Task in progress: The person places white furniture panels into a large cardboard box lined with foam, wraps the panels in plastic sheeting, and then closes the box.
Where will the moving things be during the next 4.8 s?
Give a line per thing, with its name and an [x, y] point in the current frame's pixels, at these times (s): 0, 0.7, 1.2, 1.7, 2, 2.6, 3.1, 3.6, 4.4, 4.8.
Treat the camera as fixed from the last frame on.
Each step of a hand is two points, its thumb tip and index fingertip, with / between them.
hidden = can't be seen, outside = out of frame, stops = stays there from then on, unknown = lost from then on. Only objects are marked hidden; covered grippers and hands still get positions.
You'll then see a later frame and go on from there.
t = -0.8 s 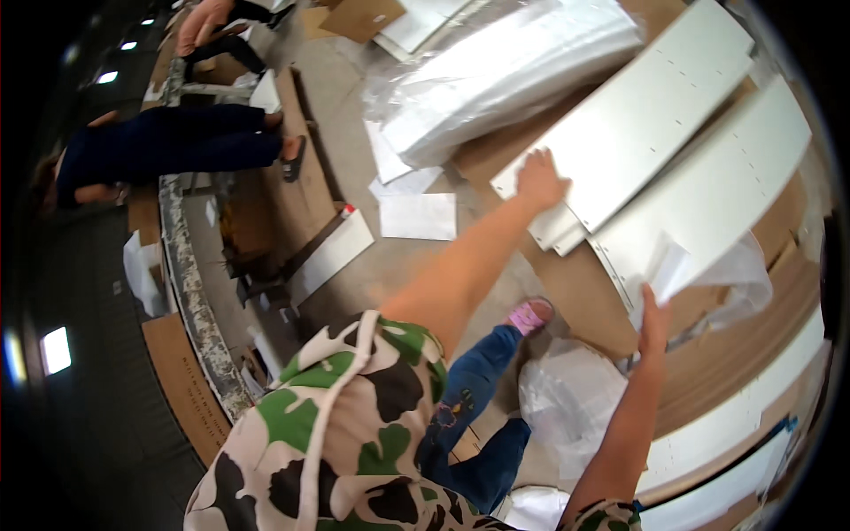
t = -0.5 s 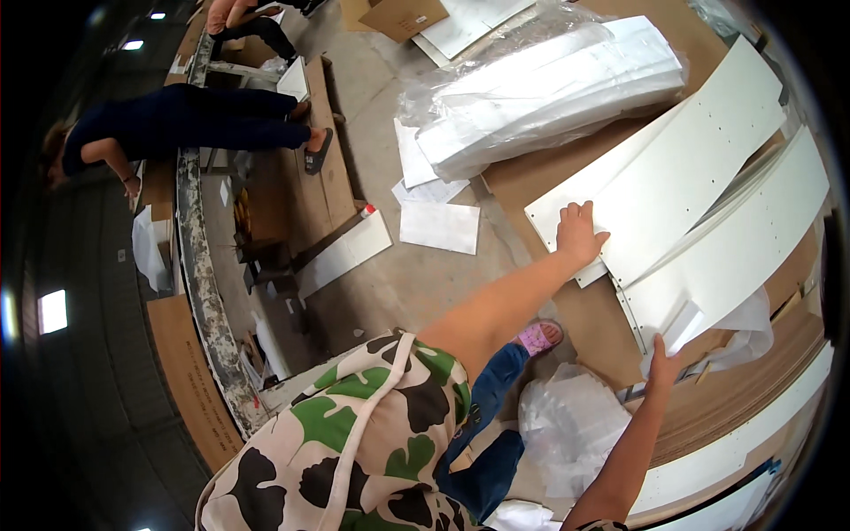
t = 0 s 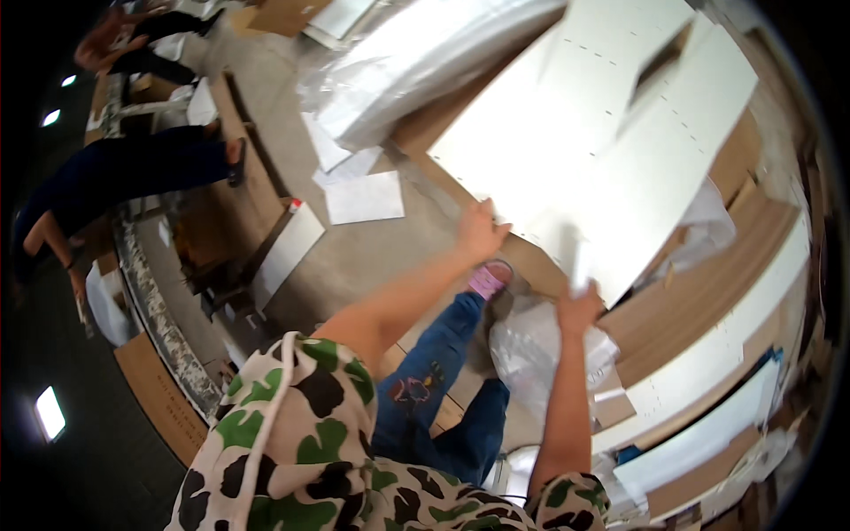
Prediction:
long white panel with drilled holes: [584, 100] [575, 110] [583, 91] [572, 91] [558, 144] [520, 203] [583, 513] outside hidden hidden
long white panel with drilled holes: [661, 157] [637, 153] [623, 166] [633, 177] [642, 202] [610, 279] [670, 396] hidden outside outside
small white foam strip: [579, 263] [558, 246] [547, 273] [569, 301] [592, 394] [532, 463] outside outside outside outside
left hand: [507, 226]/[488, 199] [524, 210]/[491, 180] [507, 234]/[486, 213] [500, 255]/[503, 242] [494, 412]/[505, 394] [503, 275]/[501, 269] [590, 437]/[601, 413] outside outside outside
right hand: [567, 282]/[589, 280] [531, 254]/[539, 249] [536, 261]/[533, 252] [555, 293]/[553, 275] [574, 403]/[581, 385] [495, 477]/[516, 467] outside outside outside outside

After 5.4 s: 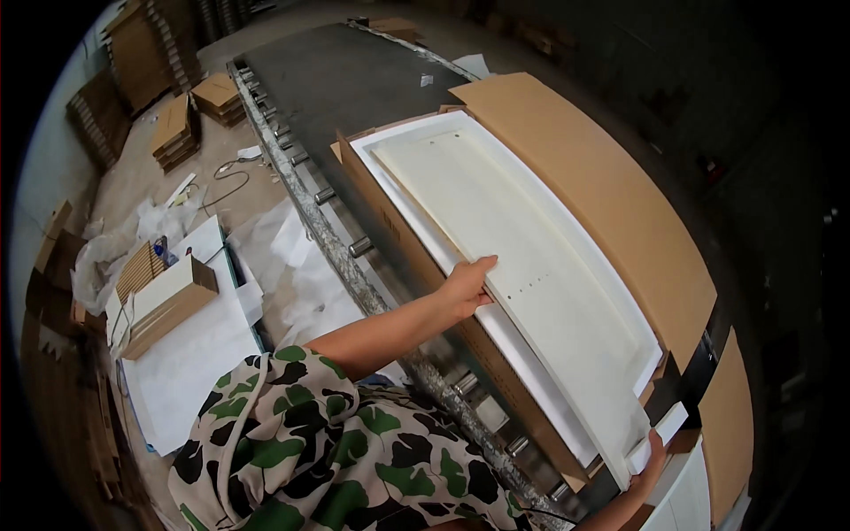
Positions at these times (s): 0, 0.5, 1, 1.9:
long white panel with drilled holes: hidden hidden [487, 284] [511, 310]
long white panel with drilled holes: [521, 272] [505, 258] [531, 266] [549, 278]
small white foam strip: [659, 437] [628, 398] [604, 405] [601, 424]
left hand: [496, 255]/[501, 263] [472, 236]/[476, 242] [480, 211]/[464, 204] [453, 205]/[451, 182]
right hand: [656, 431]/[660, 424] [620, 393]/[622, 391] [591, 400]/[597, 410] [591, 440]/[611, 427]

